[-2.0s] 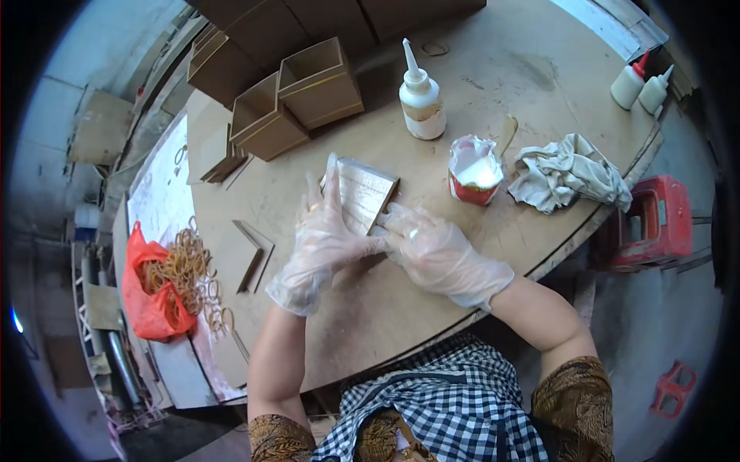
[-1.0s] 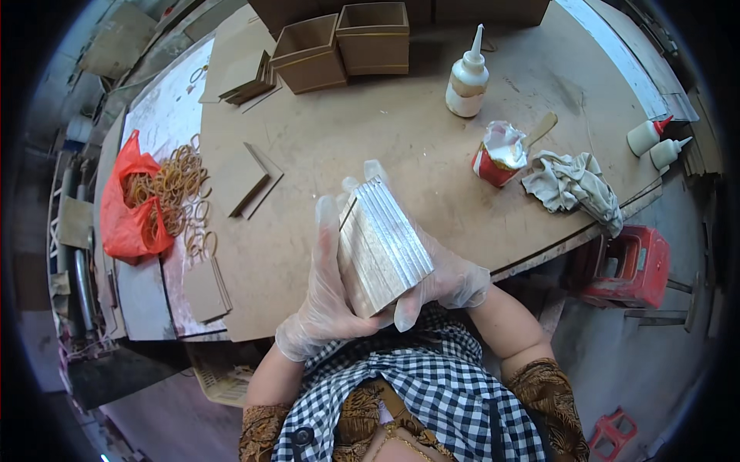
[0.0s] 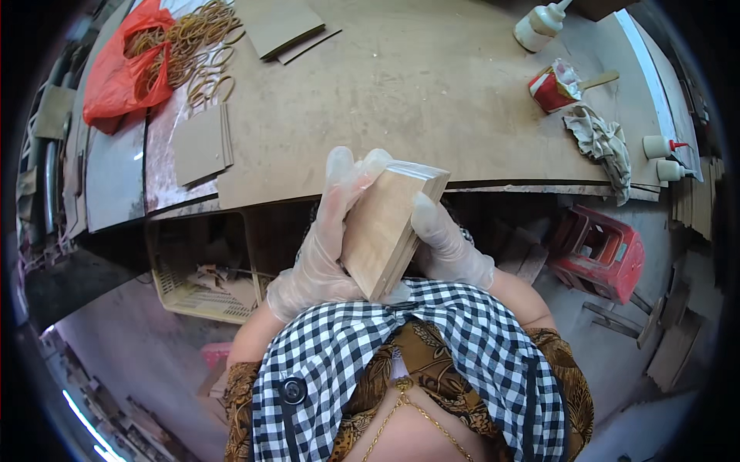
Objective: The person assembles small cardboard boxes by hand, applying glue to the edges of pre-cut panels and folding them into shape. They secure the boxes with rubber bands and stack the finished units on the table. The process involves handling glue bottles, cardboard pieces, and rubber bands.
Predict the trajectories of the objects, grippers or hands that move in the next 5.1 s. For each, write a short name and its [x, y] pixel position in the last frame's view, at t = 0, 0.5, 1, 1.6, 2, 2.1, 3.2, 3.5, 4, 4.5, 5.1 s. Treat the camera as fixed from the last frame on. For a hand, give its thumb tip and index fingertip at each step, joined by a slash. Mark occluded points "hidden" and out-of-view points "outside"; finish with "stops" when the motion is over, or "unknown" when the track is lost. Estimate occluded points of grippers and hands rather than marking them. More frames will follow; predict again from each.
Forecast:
stack of wood-grain panels: [393, 228] [377, 231] [378, 221] [400, 157] [471, 49] [475, 49] [446, 194] [420, 207] [436, 202] [446, 167] [441, 164]
small stack of wood-grain panels: hidden hidden hidden hidden [424, 41] [425, 40] [416, 65] stops
left hand: [406, 297]/[371, 171] [394, 295]/[319, 170] [388, 279]/[304, 169] [352, 231]/[340, 117] [385, 52]/[388, 36] [386, 61]/[389, 46] [412, 271]/[476, 116] [394, 291]/[428, 121] [417, 294]/[440, 124] [402, 264]/[321, 62] [407, 274]/[379, 109]
right hand: [433, 202]/[364, 180] [396, 202]/[356, 183] [386, 219]/[355, 179] [426, 152]/[377, 101] [489, 36]/[467, 26] [503, 39]/[475, 27] [483, 180]/[398, 141] [470, 211]/[381, 160] [472, 195]/[377, 140] [480, 238]/[429, 100] [448, 229]/[433, 95]

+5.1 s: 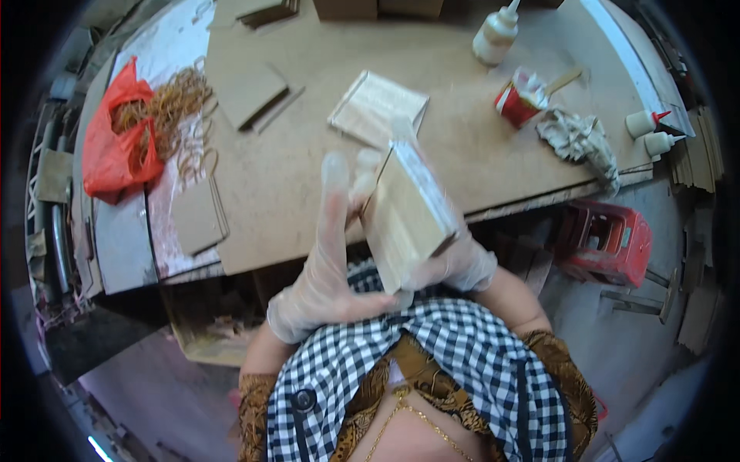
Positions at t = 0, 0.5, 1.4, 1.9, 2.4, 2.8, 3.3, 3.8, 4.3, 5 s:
stack of wood-grain panels: [407, 217] [393, 235] [419, 224] [445, 131] [441, 78] stops
grooved wood-grain panel: hidden [377, 244] [358, 232] [293, 160] [319, 184] stops
crumpled white rag: [578, 142] [578, 142] [578, 142] [578, 142] [578, 142] [578, 142] [591, 139] [516, 166] [641, 136] [581, 109]
left hand: [394, 318]/[339, 180] [402, 329]/[331, 191] [370, 315]/[308, 181] [283, 199]/[273, 169] [322, 228]/[332, 193] [397, 247]/[399, 176] [443, 114]/[510, 133] [468, 176]/[523, 200] [438, 189]/[455, 139] [394, 159]/[354, 69]
right hand: [410, 286]/[396, 145] [392, 299]/[386, 163] [448, 264]/[400, 163] [492, 143]/[452, 109] [470, 74]/[462, 71] [523, 154]/[525, 135] [597, 146]/[605, 142] [523, 163]/[522, 150] [678, 131]/[681, 128] [456, 149]/[459, 126]

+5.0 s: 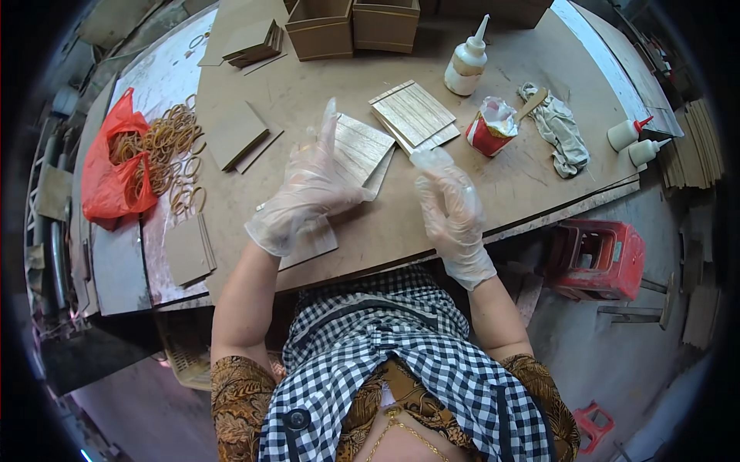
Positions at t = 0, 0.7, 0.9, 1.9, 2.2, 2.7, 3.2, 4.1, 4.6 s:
grooved wood-grain panel: hidden [374, 180] [371, 195] [271, 236] [281, 264] [306, 277] [373, 265] [343, 243] [324, 247]
grooved wood-grain panel: hidden hidden hidden [370, 214] [365, 182] [337, 151] stops
left hand: [367, 197]/[328, 110] [390, 267]/[330, 128] [383, 279]/[330, 150] [297, 319]/[254, 191] [309, 324]/[236, 241] [317, 327]/[279, 252] [365, 319]/[368, 228] [266, 265]/[249, 183] [239, 177]/[211, 132]
right hand: [423, 185]/[424, 163] [400, 205]/[345, 159] [392, 222]/[342, 173] [385, 243]/[357, 184] [376, 190]/[372, 167] [390, 160]/[390, 141] [399, 260]/[396, 229] [373, 238]/[372, 208] [412, 217]/[420, 182]

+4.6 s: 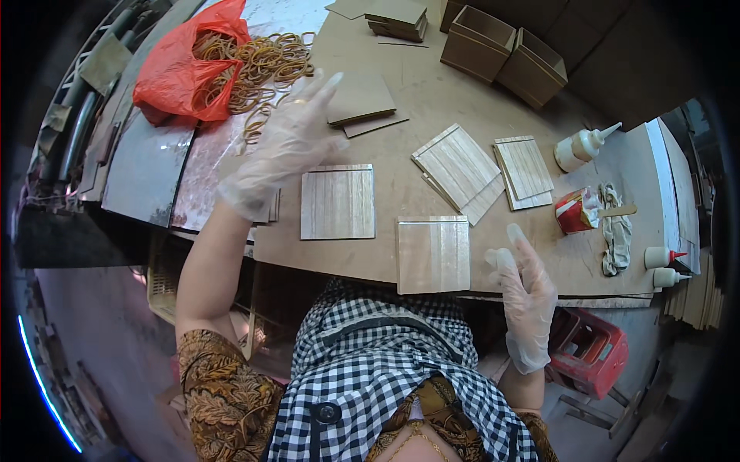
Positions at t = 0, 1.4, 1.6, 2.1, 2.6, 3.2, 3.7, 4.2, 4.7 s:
brown cardboard square: [257, 208] [295, 215] [371, 300] [385, 339] [388, 318] [450, 229] [433, 230] stops
left hand: [343, 140]/[337, 80] [290, 283]/[308, 177] [340, 358]/[389, 221] [353, 401]/[394, 256] [389, 377]/[401, 267] [431, 318]/[450, 295] [400, 306]/[412, 290] [411, 308]/[416, 282] [400, 300]/[411, 286]
right hand: [502, 260]/[516, 232] [443, 276]/[465, 231] [402, 306]/[430, 235] [410, 343]/[424, 267] [410, 348]/[384, 328] [481, 238]/[484, 229] [464, 239]/[465, 230] [458, 238]/[462, 228] [458, 245]/[463, 233]

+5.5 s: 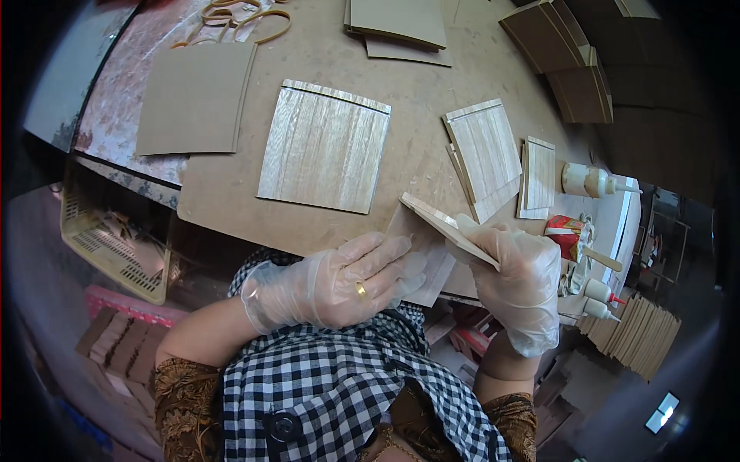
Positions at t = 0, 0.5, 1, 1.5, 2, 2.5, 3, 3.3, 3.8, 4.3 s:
grooved wood-grain panel: [325, 147] [325, 147] [325, 147] [306, 211] [348, 177] [330, 206] [360, 231] [387, 243] [406, 241] [396, 232]
brown cardboard square: [449, 231] [447, 219] [431, 192] [429, 186] [409, 165] [425, 181] [430, 188] [429, 186] [422, 177] [428, 191]
left hand: [378, 290]/[405, 274] [344, 271]/[361, 217] [258, 189]/[337, 59] [242, 251]/[346, 115] [346, 191]/[311, 39] [335, 193]/[329, 151] [371, 220]/[368, 187] [400, 233]/[397, 209] [415, 237]/[405, 230] [398, 234]/[381, 232]
right hand: [467, 243]/[473, 233] [457, 237]/[475, 233] [449, 220]/[470, 218] [448, 216]/[475, 214] [446, 206]/[462, 180] [458, 222]/[474, 201] [463, 223]/[482, 206] [467, 225]/[482, 210] [475, 220]/[477, 206] [468, 233]/[474, 212]

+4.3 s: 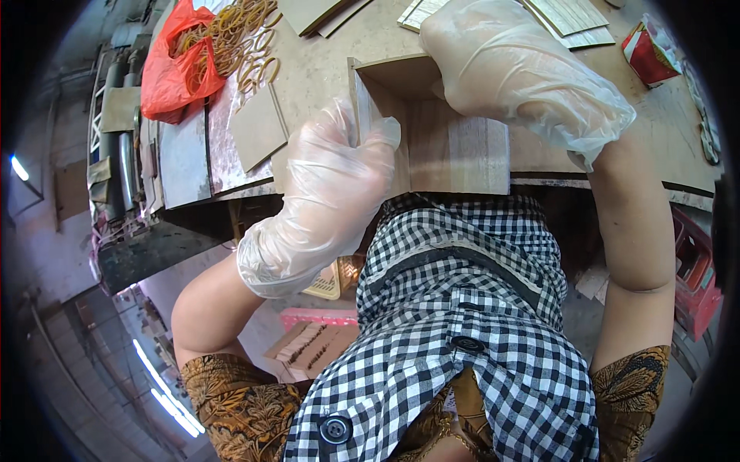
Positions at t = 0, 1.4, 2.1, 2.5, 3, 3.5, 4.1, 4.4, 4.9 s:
grooved wood-grain panel: [377, 121] [384, 132] [304, 136] [310, 140] stops
grooved wood-grain panel: [458, 147] [460, 141] [390, 130] stops
grooved wood-grain panel: [424, 12] [424, 12] [424, 12] [424, 12] [477, 27] [466, 28] [500, 11] [545, 62] [518, 45]
brown cardboard square: [402, 79] [444, 65] [352, 64] [349, 70] stops
left hand: [389, 123]/[384, 132] [413, 65]/[393, 46] [290, 81]/[294, 68] [324, 39]/outside [424, 54]/outside [421, 43]/outside [441, 23]/outside [451, 86]/[600, 0] outside
right hand: [458, 85]/[464, 65] [494, 206]/[484, 200] [422, 192]/[417, 202] outside unknown

